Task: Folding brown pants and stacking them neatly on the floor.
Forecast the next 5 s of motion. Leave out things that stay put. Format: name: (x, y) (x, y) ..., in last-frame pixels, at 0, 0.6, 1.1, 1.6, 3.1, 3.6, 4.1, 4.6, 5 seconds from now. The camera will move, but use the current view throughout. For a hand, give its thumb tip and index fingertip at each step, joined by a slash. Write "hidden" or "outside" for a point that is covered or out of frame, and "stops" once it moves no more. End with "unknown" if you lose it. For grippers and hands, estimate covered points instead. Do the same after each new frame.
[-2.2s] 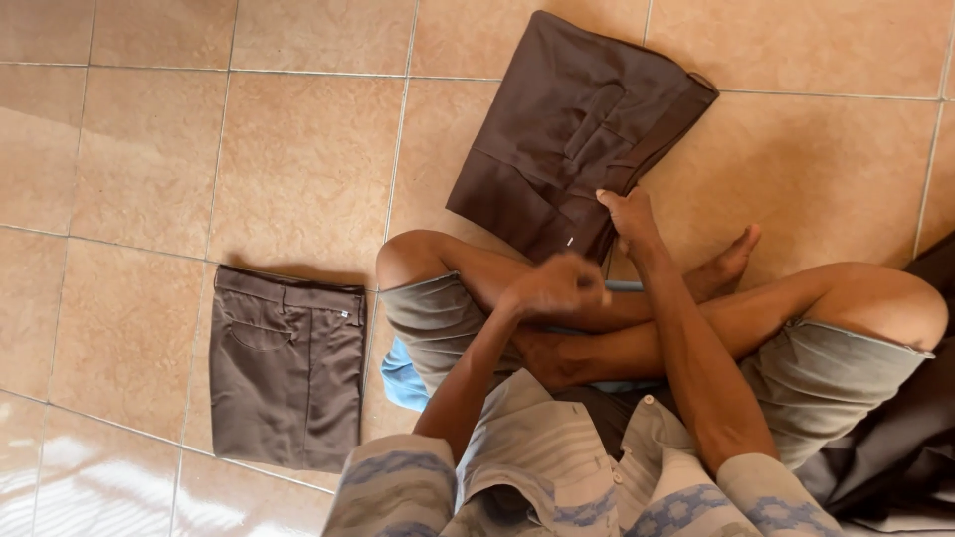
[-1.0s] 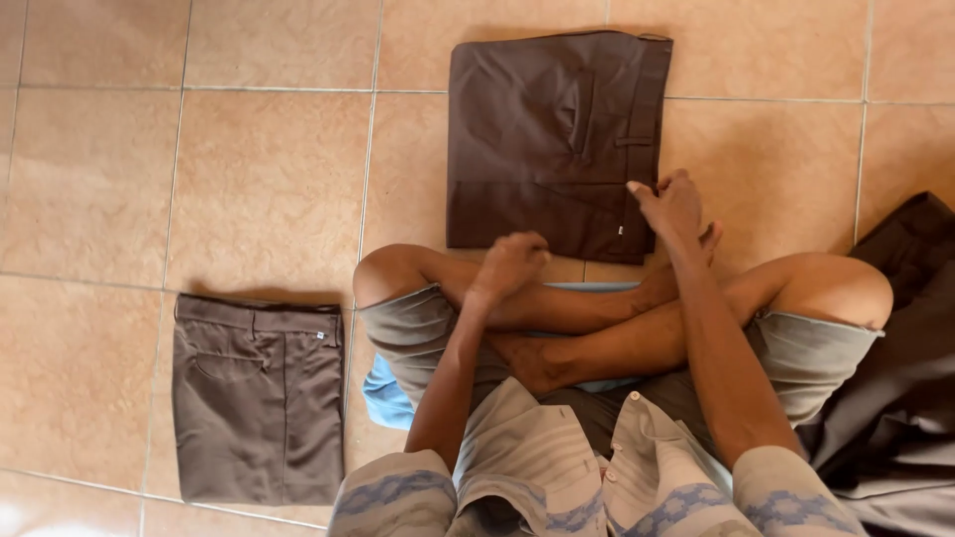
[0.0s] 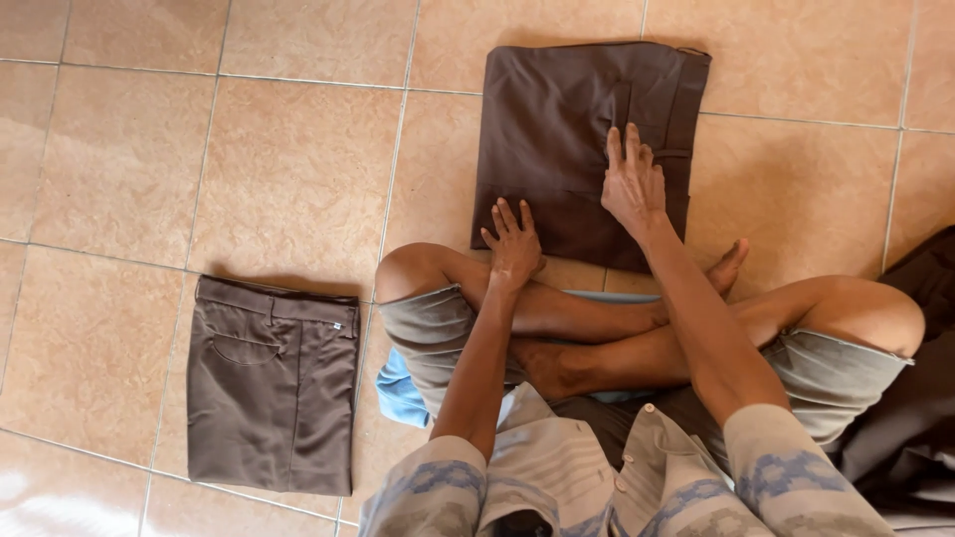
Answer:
left hand: (532, 237)/(522, 201) (534, 241)/(523, 198) (527, 226)/(516, 195) (525, 224)/(517, 192) (526, 224)/(516, 200) (503, 195)/(487, 164) (499, 194)/(483, 170) (497, 188)/(469, 185) (497, 179)/(469, 182)
right hand: (612, 171)/(616, 130) (634, 137)/(639, 129) (626, 137)/(633, 129) (589, 160)/(622, 109) (647, 150)/(662, 134) (675, 188)/(681, 195) (667, 186)/(685, 196) (659, 183)/(694, 194) (669, 184)/(694, 200)

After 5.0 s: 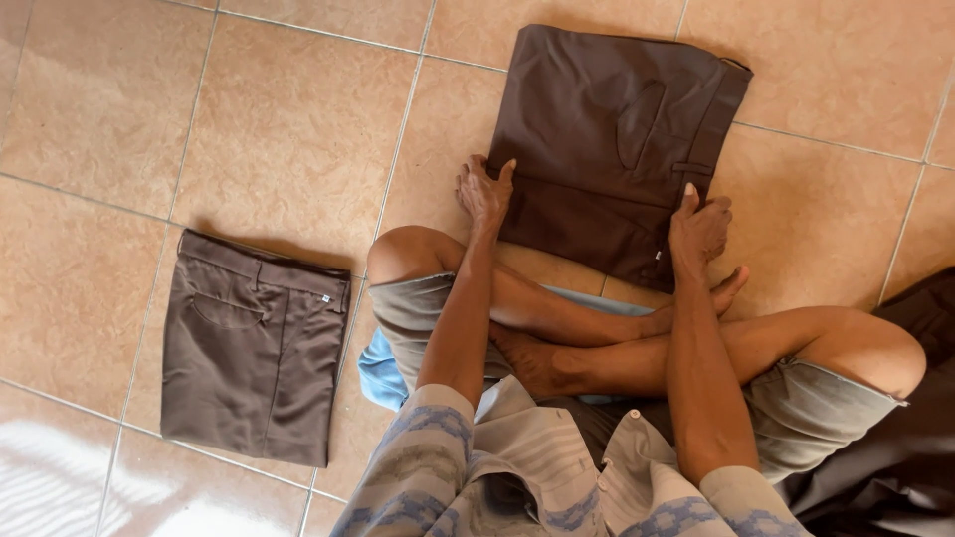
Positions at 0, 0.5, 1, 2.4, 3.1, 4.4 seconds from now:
brown pants: (612, 149) (617, 151) (603, 165) (117, 472) (228, 450) (200, 411)
left hand: (515, 162)/(486, 162) (517, 165)/(494, 163) (513, 180)/(486, 158) outside outside (206, 482)/(167, 507)
right hand: (691, 187)/(713, 206) (690, 187)/(716, 199) (693, 190)/(708, 185) (221, 337)/(216, 324) (317, 370)/(328, 341) (259, 361)/(235, 317)

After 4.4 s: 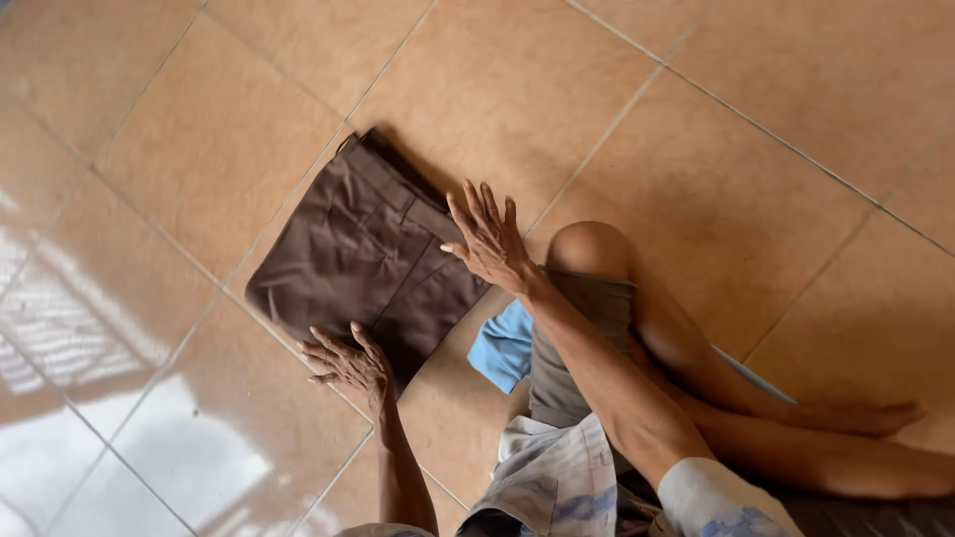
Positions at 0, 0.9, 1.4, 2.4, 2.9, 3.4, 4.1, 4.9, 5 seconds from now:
brown pants: hidden hidden hidden outside outside outside outside (847, 244) (846, 243)
left hand: (354, 323)/(312, 327) outside outside outside outside outside outside (741, 255)/(724, 244) (744, 266)/(724, 249)
right hand: (447, 243)/(450, 194) outside outside outside outside outside outside (895, 387)/(945, 413) (931, 391)/(954, 404)

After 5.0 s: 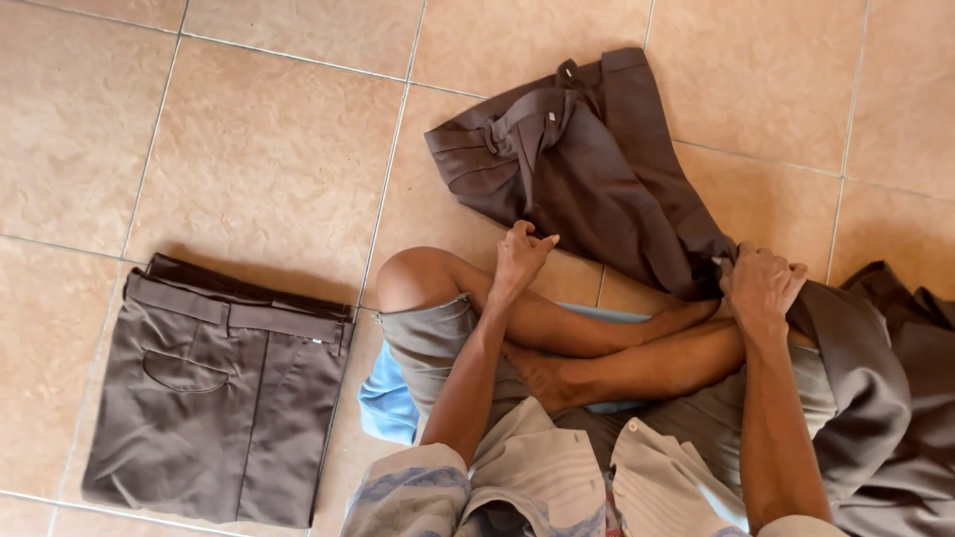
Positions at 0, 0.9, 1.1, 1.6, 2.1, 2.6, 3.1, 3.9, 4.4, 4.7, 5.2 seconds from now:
brown pants: (612, 182) (569, 180) (617, 200) (546, 200) (570, 211) (593, 219) (603, 216) (578, 217) (592, 217) (598, 214) (618, 210)
left hand: (552, 239)/(532, 231) (548, 225)/(525, 180) (579, 272)/(617, 248) (445, 245)/(460, 223) (573, 236)/(561, 223) (594, 255)/(556, 203) (625, 282)/(609, 227) (472, 202)/(482, 212) (595, 267)/(595, 247) (567, 230)/(558, 224) (633, 237)/(630, 224)
right hand: (730, 263)/(748, 265) (547, 291)/(558, 278) (575, 326)/(595, 338) (593, 272)/(595, 249) (618, 296)/(625, 300) (613, 270)/(618, 265) (629, 278)/(625, 265) (607, 297)/(625, 283) (655, 258)/(639, 256) (629, 288)/(628, 250) (638, 268)/(648, 264)

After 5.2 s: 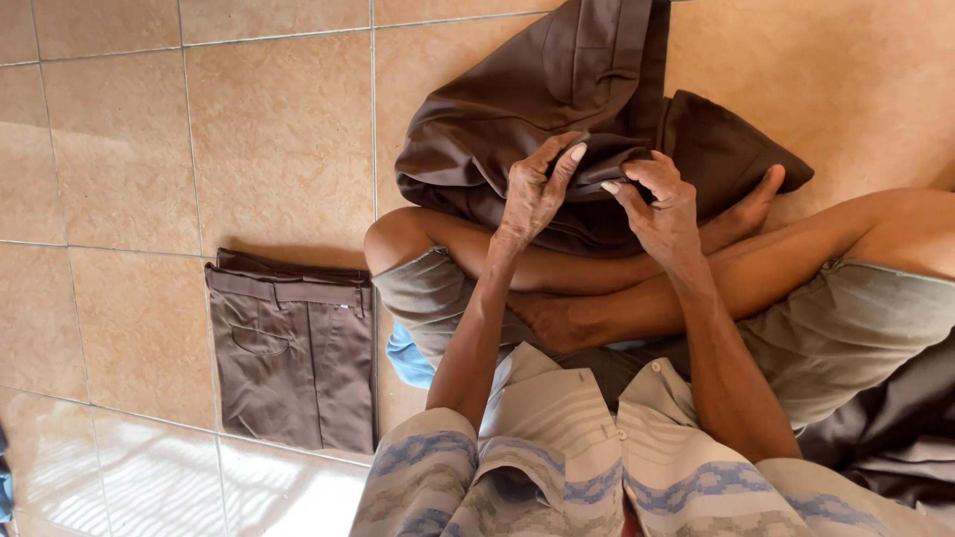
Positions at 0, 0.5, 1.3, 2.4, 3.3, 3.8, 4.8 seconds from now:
brown pants: (567, 119) (522, 122) (564, 104) (600, 95) (608, 89) (614, 87) (618, 90)
left hand: (582, 150)/(583, 133) (429, 112)/(433, 121) (345, 156)/(366, 164) (341, 163)/(349, 157) (346, 164)/(357, 155) (351, 163)/(359, 154) (348, 158)/(356, 162)
right hand: (610, 182)/(619, 176) (570, 228)/(587, 168) (658, 135)/(693, 83) (689, 144)/(679, 126) (618, 135)/(642, 88) (652, 128)/(668, 93) (672, 156)/(668, 137)

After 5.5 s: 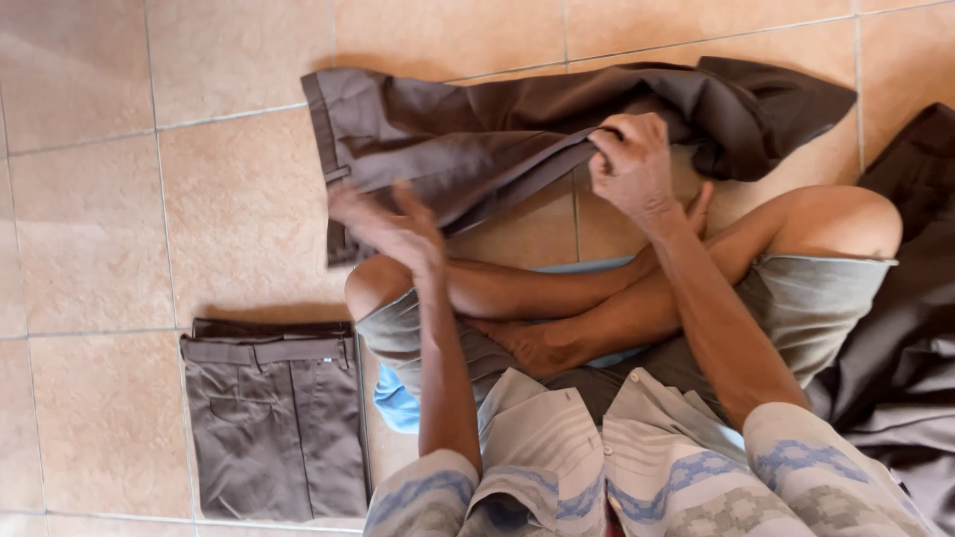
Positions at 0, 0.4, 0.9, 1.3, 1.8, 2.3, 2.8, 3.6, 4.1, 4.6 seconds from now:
brown pants: (552, 137) (554, 140) (499, 144) (487, 146) (519, 86) (492, 123) (451, 148) (468, 146) (436, 146) (474, 126)
left hand: (401, 184)/(347, 185) (497, 175)/(513, 151) (335, 200)/(335, 182) (352, 178)/(360, 163) (351, 207)/(347, 190) (458, 199)/(445, 173) (424, 207)/(407, 195) (432, 201)/(411, 176) (440, 199)/(423, 174) (463, 203)/(457, 185)
right hand: (603, 152)/(593, 141) (605, 140)/(599, 136) (639, 153)/(638, 138) (689, 98)/(682, 72) (685, 138)/(668, 118) (632, 183)/(623, 161) (644, 143)/(659, 141) (698, 131)/(712, 132) (629, 146)/(649, 149) (662, 127)/(695, 107)

